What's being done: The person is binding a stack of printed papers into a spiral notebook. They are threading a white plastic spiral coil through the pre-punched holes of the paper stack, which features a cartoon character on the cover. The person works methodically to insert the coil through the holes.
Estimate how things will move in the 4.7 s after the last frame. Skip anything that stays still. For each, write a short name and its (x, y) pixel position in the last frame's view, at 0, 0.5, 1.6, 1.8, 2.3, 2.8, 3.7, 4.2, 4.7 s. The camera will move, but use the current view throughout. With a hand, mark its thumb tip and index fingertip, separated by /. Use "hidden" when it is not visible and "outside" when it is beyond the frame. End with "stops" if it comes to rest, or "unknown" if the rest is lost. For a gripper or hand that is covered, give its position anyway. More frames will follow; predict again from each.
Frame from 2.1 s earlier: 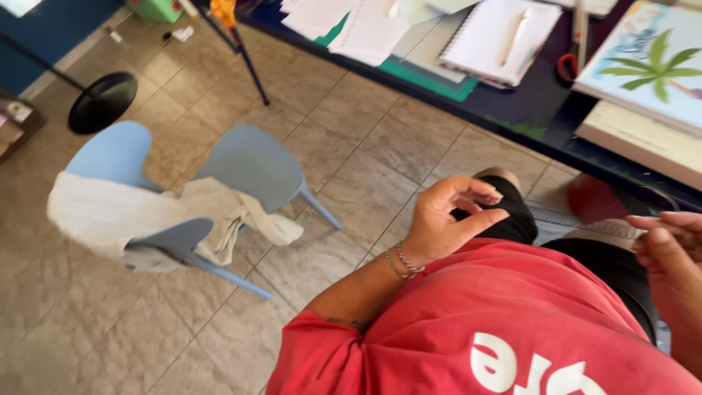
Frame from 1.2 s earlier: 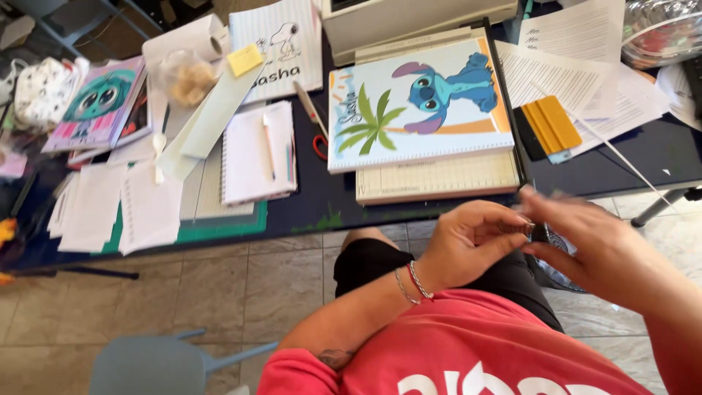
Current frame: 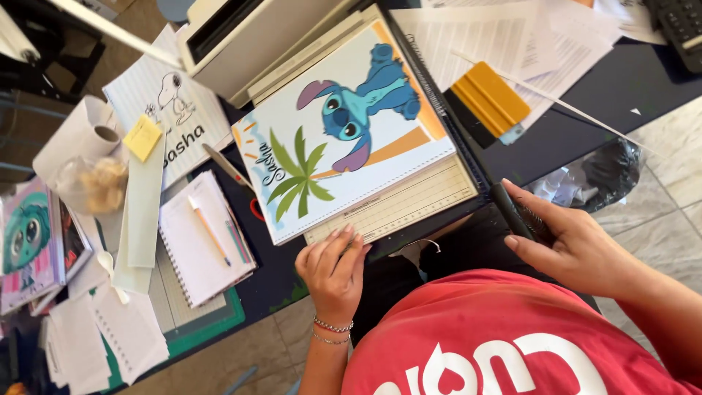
black spiral coil: (533, 224) (543, 228) (533, 236) (540, 225) hidden hidden (535, 247) (529, 248) (511, 168)
black spiral coil: (441, 108) (441, 108) (441, 108) (441, 108) (451, 122) (551, 16) (486, 69) stops
paper cutter arm with black handle: (511, 213) (510, 214) (503, 215) (506, 213) (528, 226) (519, 229) (502, 222) (498, 227) (492, 239)
left hand: (367, 241)/(362, 238) (501, 239)/(513, 216) (505, 240)/(523, 210) (519, 250)/(528, 216) (511, 228)/(534, 207) (511, 225)/(523, 215) (450, 216)/(449, 205) (443, 213)/(450, 204) (264, 264)/(237, 252)
right hand: (514, 241)/(504, 182) (514, 247)/(501, 184) (507, 251)/(500, 193) (512, 254)/(505, 183) (500, 202)/(502, 163) (571, 41)/(594, 11) (510, 255)/(502, 193) (503, 267)/(498, 197) (488, 172)/(475, 151)

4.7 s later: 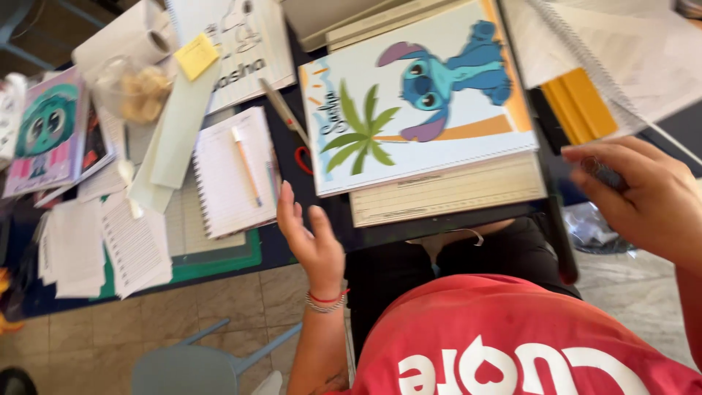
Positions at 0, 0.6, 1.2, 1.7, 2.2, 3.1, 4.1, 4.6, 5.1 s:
punched paper stack with Stitch cover: (417, 97) (426, 103) (415, 100) (413, 131) (411, 138) (415, 142) (412, 141) stops
black spiral coil: (605, 176) (569, 160) (553, 164) (571, 187) (603, 193) (624, 196) (616, 202) (611, 201) (599, 211)
left hand: (311, 211)/(286, 191) (323, 160)/(329, 140) (328, 155)/(325, 132) (324, 182)/(324, 157) (310, 193)/(297, 175) (515, 223)/(510, 208) (521, 233)/(514, 229) (517, 234)/(509, 230) (502, 194)/(514, 178)
right hand: (576, 175)/(568, 151) (545, 157)/(552, 121) (535, 160)/(544, 114) (542, 191)/(543, 148) (585, 200)/(598, 190) (587, 197)/(589, 181) (578, 203)/(586, 188) (571, 201)/(576, 188) (565, 213)/(557, 191)

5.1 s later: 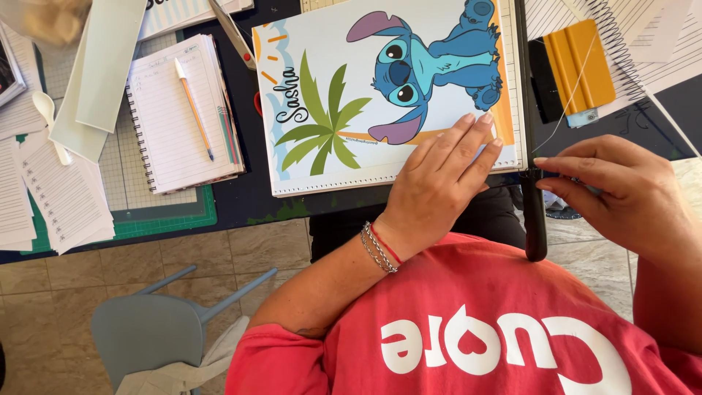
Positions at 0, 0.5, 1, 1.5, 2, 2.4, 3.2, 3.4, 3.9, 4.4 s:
punched paper stack with Stitch cover: (386, 88) (386, 93) (397, 88) (410, 90) (410, 86) (409, 90) (405, 101) stops
black spiral coil: (581, 184) (566, 178) (582, 172) (590, 156) (596, 89) (589, 83) (567, 164) (561, 158) (560, 152) (567, 158)
left hand: (484, 160)/(499, 141) (491, 175)/(492, 140) (508, 170)/(499, 138) (502, 145)/(511, 124) (496, 97)/(497, 63) (500, 103)/(499, 67) (509, 167)/(507, 139) (506, 158)/(505, 134) (506, 155)/(505, 133) (500, 160)/(502, 134)
right hand: (545, 183)/(541, 159) (543, 173)/(533, 153) (544, 164)/(535, 151) (557, 149)/(551, 128) (562, 80)/(555, 63) (556, 75)/(553, 57) (542, 153)/(536, 144) (543, 151)/(532, 139) (537, 144)/(536, 132) (539, 150)/(533, 141)

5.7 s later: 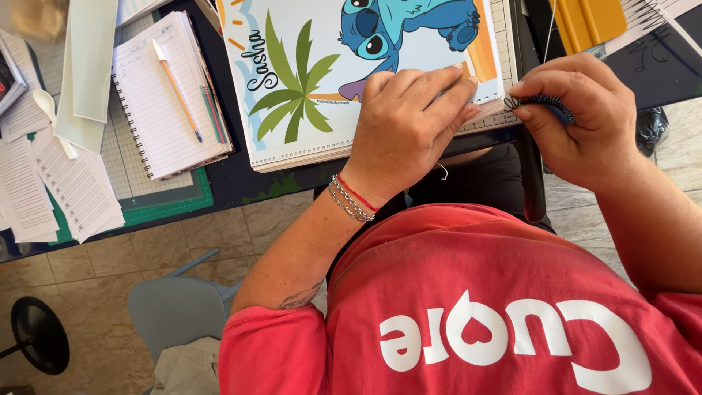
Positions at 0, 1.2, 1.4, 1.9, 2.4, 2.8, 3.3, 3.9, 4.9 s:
left hand: (477, 104)/(471, 83) (469, 106)/(467, 86) (476, 114)/(470, 90) (480, 113)/(474, 82) (477, 99)/(465, 89) (476, 96)/(464, 89) (477, 97)/(462, 93) (481, 110)/(479, 92) (469, 112)/(485, 105)

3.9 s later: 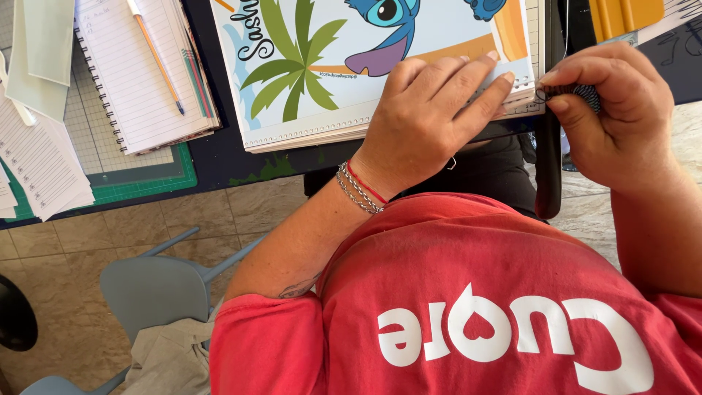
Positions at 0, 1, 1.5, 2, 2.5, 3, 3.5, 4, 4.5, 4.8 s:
black spiral coil: (581, 92) (582, 94) (582, 98) (580, 98) (580, 97) (563, 99) (558, 104) (560, 103) (574, 106) (576, 105)
left hand: (506, 98)/(508, 77) (494, 98)/(513, 92) (503, 84)/(510, 83) (510, 78)/(512, 78) (513, 79)/(507, 84) (501, 87)/(504, 55) (500, 95)/(498, 64) (489, 69)/(496, 60) (499, 89)/(508, 81) (501, 91)/(509, 80)
right hand: (553, 89)/(555, 78) (550, 91)/(554, 81) (556, 90)/(560, 83) (548, 91)/(550, 73) (548, 89)/(553, 76) (533, 103)/(544, 65) (530, 106)/(533, 79) (531, 104)/(534, 74) (527, 106)/(544, 86) (534, 103)/(543, 82)

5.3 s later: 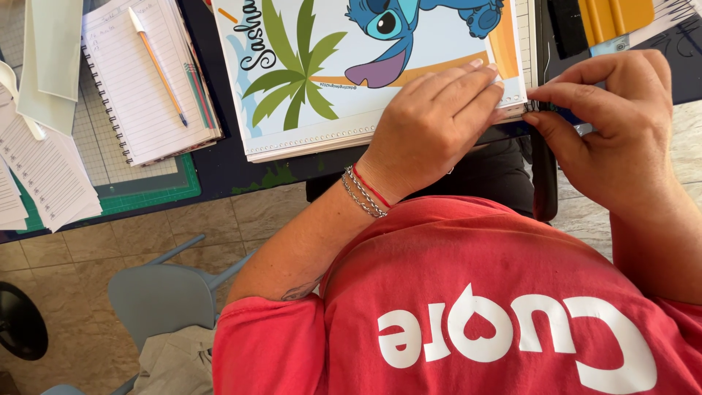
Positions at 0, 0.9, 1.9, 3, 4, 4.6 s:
black spiral coil: (562, 111) (557, 108) (554, 105) (556, 107) (553, 106) (558, 131)
left hand: (505, 109)/(500, 85) (484, 97)/(487, 91) (488, 100)/(502, 89) (498, 74)/(499, 80) (522, 127)/(510, 80) (486, 98)/(497, 72)
right hand: (526, 105)/(535, 90) (529, 105)/(534, 89) (533, 99)/(535, 85) (533, 101)/(537, 87) (536, 96)/(541, 95) (545, 131)/(542, 126)

